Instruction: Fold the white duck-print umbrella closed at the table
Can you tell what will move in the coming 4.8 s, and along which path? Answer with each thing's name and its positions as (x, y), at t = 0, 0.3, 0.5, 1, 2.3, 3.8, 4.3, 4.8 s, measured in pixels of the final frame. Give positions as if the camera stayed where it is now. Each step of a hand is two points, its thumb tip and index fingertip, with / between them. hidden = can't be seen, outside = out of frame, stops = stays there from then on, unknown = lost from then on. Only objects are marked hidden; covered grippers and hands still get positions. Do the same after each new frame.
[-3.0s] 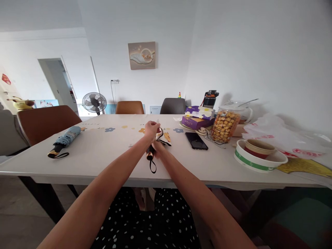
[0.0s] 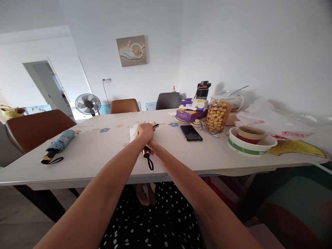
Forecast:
white duck-print folding umbrella: (145, 137) (144, 135) (142, 133) (147, 127) (144, 127) (138, 154) (133, 159) (138, 160)
left hand: (151, 131)/(151, 129) (145, 126)/(146, 125) (132, 130)/(133, 130) (142, 131)/(145, 138) (138, 131)/(141, 138) (125, 160)/(132, 143) (123, 170)/(130, 166) (120, 169)/(134, 155)

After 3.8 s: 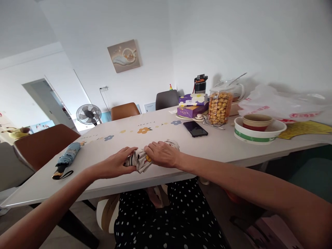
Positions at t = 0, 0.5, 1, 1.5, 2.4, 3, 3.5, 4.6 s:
white duck-print folding umbrella: (146, 158) (142, 163) (147, 165) (145, 163) (141, 167) (138, 168) (133, 162) (147, 155)
left hand: (135, 165)/(138, 148) (134, 176)/(140, 171) (130, 175)/(142, 160) (144, 174)/(151, 153) (145, 177)/(148, 173) (145, 183)/(146, 177) (132, 173)/(134, 174) (147, 175)/(147, 164)
right hand: (149, 153)/(148, 151) (148, 154)/(140, 150) (153, 178)/(147, 162) (152, 160)/(146, 155) (147, 157)/(136, 154) (151, 179)/(142, 173) (157, 174)/(153, 175) (146, 159)/(144, 160)

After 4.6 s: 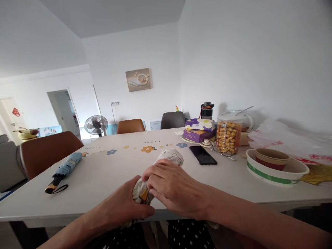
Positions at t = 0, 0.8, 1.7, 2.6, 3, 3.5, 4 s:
white duck-print folding umbrella: (151, 181) (141, 166) (144, 173) (148, 163) (151, 163) (153, 154) (154, 156)
left hand: (149, 207)/(149, 192) (135, 171)/(139, 161) (134, 185)/(132, 185) (131, 178)/(131, 167) (147, 180)/(144, 180) (146, 171)/(145, 166) (146, 171)/(145, 165)
right hand: (151, 186)/(148, 188) (148, 167)/(146, 168) (152, 168)/(148, 168) (157, 155)/(153, 157) (161, 155)/(156, 153) (162, 150)/(159, 156) (160, 158)/(159, 159)

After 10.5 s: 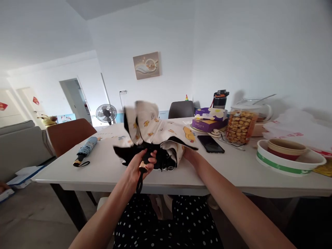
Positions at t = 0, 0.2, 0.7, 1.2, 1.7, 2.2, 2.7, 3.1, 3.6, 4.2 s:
white duck-print folding umbrella: (153, 137) (153, 144) (146, 146) (141, 146) (141, 146) (140, 147) (143, 145) (140, 147) (141, 148) (146, 147)
left hand: (148, 150)/(154, 150) (153, 151)/(157, 153) (150, 151)/(156, 152) (145, 147)/(155, 149) (149, 150)/(151, 150) (152, 152)/(150, 151) (157, 152)/(153, 150) (154, 152)/(152, 150) (150, 148)/(151, 151) (150, 153)/(149, 153)

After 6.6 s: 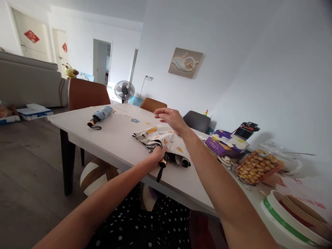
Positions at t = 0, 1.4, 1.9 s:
right hand: (160, 116)/(156, 114) (190, 121)/(190, 125) (170, 116)/(171, 116)

